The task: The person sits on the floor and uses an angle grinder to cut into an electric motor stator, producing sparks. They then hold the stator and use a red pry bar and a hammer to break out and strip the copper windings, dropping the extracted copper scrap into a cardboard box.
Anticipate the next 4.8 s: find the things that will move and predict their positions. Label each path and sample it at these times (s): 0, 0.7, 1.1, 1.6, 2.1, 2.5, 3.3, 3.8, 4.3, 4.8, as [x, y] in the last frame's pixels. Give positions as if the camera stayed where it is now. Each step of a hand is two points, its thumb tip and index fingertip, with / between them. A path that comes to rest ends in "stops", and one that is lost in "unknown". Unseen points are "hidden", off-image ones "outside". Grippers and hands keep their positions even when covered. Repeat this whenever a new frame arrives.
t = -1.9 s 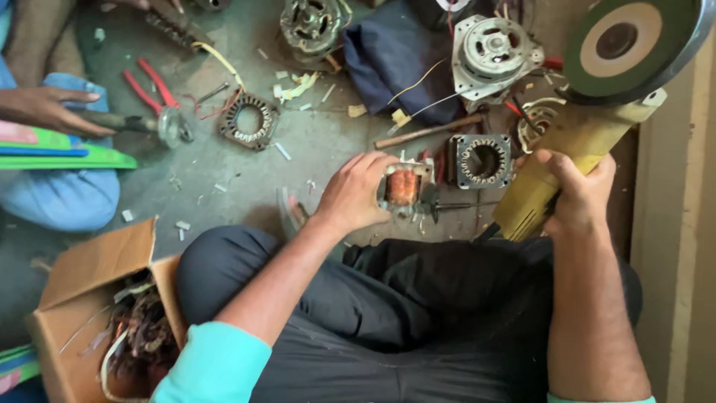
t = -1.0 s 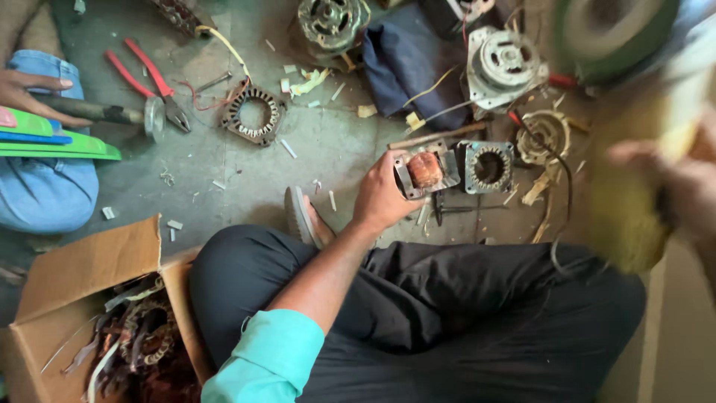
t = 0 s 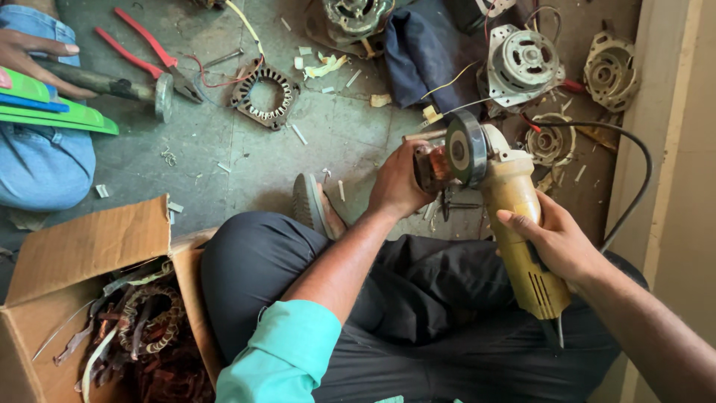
right hand: [502, 213]/[500, 201] [501, 218]/[501, 204] [497, 209]/[500, 194] [494, 207]/[497, 191] [496, 220]/[499, 203] [501, 226]/[506, 207] [500, 229]/[504, 208] [501, 231]/[505, 211] [496, 224]/[501, 205] [489, 207]/[494, 188]

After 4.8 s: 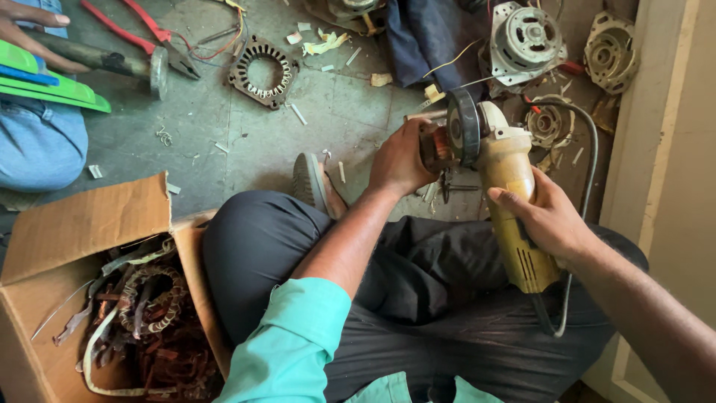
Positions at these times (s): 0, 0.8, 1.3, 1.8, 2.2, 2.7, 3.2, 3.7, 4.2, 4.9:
yellow angle grinder: [507, 177] [505, 175] [506, 189] [506, 198] [504, 190] [503, 179] [505, 190] [508, 199] [505, 191] [505, 192]
right hand: [494, 191]/[498, 173] [494, 189]/[498, 172] [493, 203]/[498, 184] [495, 212]/[500, 194] [492, 205]/[497, 186] [491, 194]/[496, 175] [495, 205]/[499, 187] [496, 214]/[501, 197] [493, 206]/[499, 191] [492, 208]/[498, 190]

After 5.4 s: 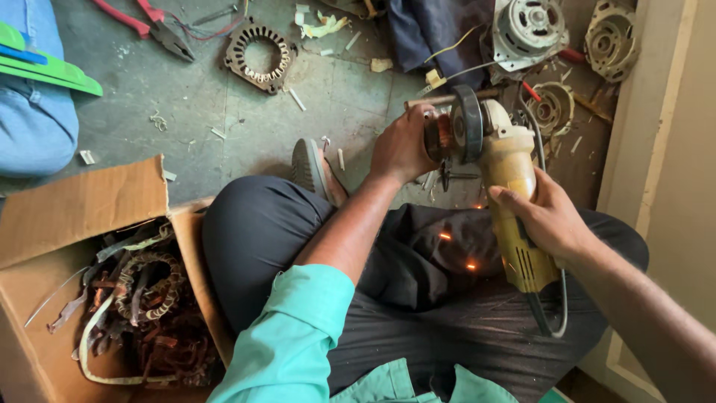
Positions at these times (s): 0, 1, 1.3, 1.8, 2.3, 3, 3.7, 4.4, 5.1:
yellow angle grinder: [508, 175] [508, 165] [507, 165] [507, 174] [508, 172] [507, 177] [508, 168] outside [679, 169]
square stator with copper coil: [440, 134] [441, 134] [441, 133] [442, 134] [442, 134] [442, 134] [439, 131] [438, 129] [456, 134]
left hand: [442, 154]/[430, 110] [443, 158]/[428, 109] [446, 156]/[429, 108] [442, 155]/[430, 111] [447, 152]/[430, 109] [447, 154]/[430, 109] [446, 152]/[438, 104] [430, 161]/[423, 105] [513, 208]/[524, 119]
right hand: [495, 192]/[499, 178] [492, 180]/[500, 166] [494, 182]/[501, 166] [496, 190]/[501, 174] [494, 188]/[499, 169] [494, 194]/[502, 175] [497, 183]/[499, 169] [696, 199]/[665, 159] [647, 170]/[602, 155]

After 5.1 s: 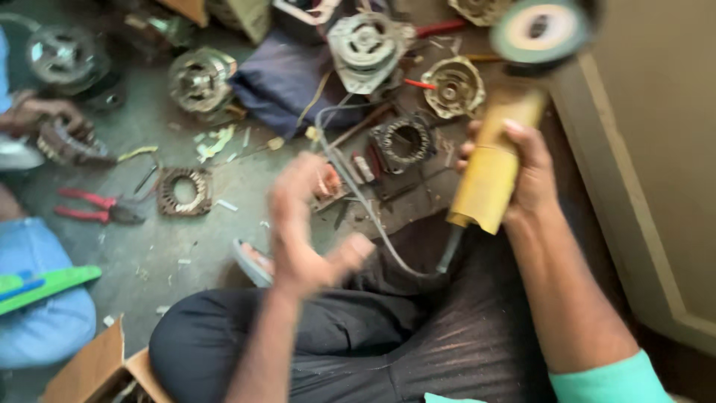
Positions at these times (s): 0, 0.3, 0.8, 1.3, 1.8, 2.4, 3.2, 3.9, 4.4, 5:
yellow angle grinder: [509, 123] [490, 128] [536, 114] [562, 27] [558, 120] [541, 160] [474, 154] stops
square stator with copper coil: [328, 182] [328, 182] [328, 182] [328, 182] [328, 182] [326, 187] [246, 250] [251, 242] [262, 231] [281, 241]
thin screwdriver-like pry bar: [408, 188] [408, 188] [408, 188] [408, 188] [408, 188] [408, 188] [399, 194] [432, 164] [361, 200] [382, 220]
left hand: [370, 239]/[319, 165] [496, 253]/[484, 205] [515, 253]/[458, 175] [555, 147]/[502, 76] [307, 191]/[301, 170] [332, 215]/[303, 168] [192, 286]/[218, 198] [178, 251]/[222, 198] [204, 233]/[241, 185] [267, 243]/[288, 198]
right hand: [512, 124]/[478, 123] [486, 125]/[452, 138] [531, 131]/[483, 123] [523, 49]/outside [549, 166]/[572, 113] [545, 194]/[554, 178] [413, 203]/[416, 200] [423, 177]/[429, 163] [376, 208]/[358, 190] [396, 227]/[381, 209]

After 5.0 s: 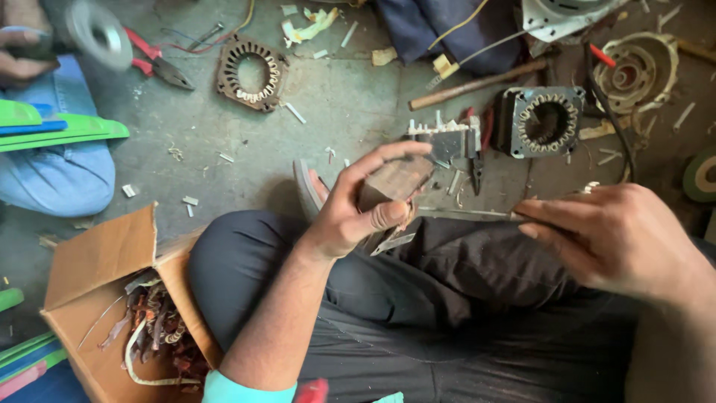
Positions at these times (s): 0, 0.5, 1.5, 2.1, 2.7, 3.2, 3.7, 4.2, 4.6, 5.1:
square stator with copper coil: [392, 201] [371, 183] [390, 202] [378, 179] [398, 216] [376, 158] [387, 179] [398, 205] [397, 201] [383, 177]
thin screwdriver-like pry bar: [503, 215] [473, 207] [489, 219] [473, 204] [494, 220] [448, 194] [487, 209] [497, 222] [491, 217] [466, 212]
left hand: [402, 213]/[423, 151] [320, 154]/[373, 121] [392, 176]/[414, 151] [333, 151]/[374, 117] [397, 191]/[430, 169] [324, 131]/[358, 107] [332, 139]/[388, 118] [381, 173]/[422, 150] [361, 164]/[411, 137] [336, 143]/[380, 130]
right hand: [526, 234]/[515, 204] [492, 223]/[487, 203] [502, 228]/[496, 214] [488, 224]/[486, 205] [523, 237]/[511, 211] [459, 213]/[464, 192] [509, 224]/[509, 206] [522, 234]/[521, 223] [523, 232]/[512, 223] [484, 231]/[476, 218]

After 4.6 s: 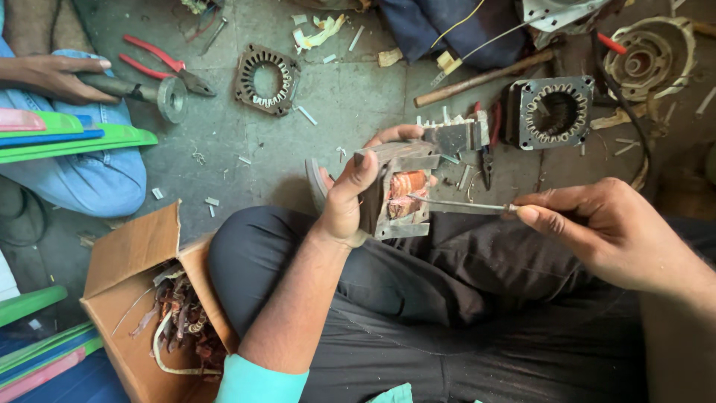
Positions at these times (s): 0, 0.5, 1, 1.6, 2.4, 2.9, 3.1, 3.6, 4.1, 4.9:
square stator with copper coil: [403, 193] [391, 170] [388, 171] [392, 172] [399, 181] [413, 213] [411, 206] [373, 165] [403, 198] [355, 159]
thin screwdriver-like pry bar: [498, 207] [473, 202] [465, 203] [470, 196] [497, 208] [511, 227] [499, 216] [441, 202] [491, 207] [469, 182]
left hand: [364, 154]/[415, 130] [342, 138]/[385, 125] [331, 143]/[376, 118] [345, 149]/[379, 127] [349, 141]/[393, 134] [403, 177]/[429, 166] [393, 167]/[415, 161] [321, 141]/[356, 131] [383, 154]/[406, 154] [298, 129]/[336, 120]
right hand: [529, 220]/[520, 212] [491, 221]/[484, 209] [482, 225]/[482, 204] [489, 213]/[488, 193] [516, 226]/[520, 201] [530, 237]/[530, 218] [521, 231]/[517, 216] [449, 222]/[446, 200] [511, 224]/[503, 205] [492, 211]/[475, 181]

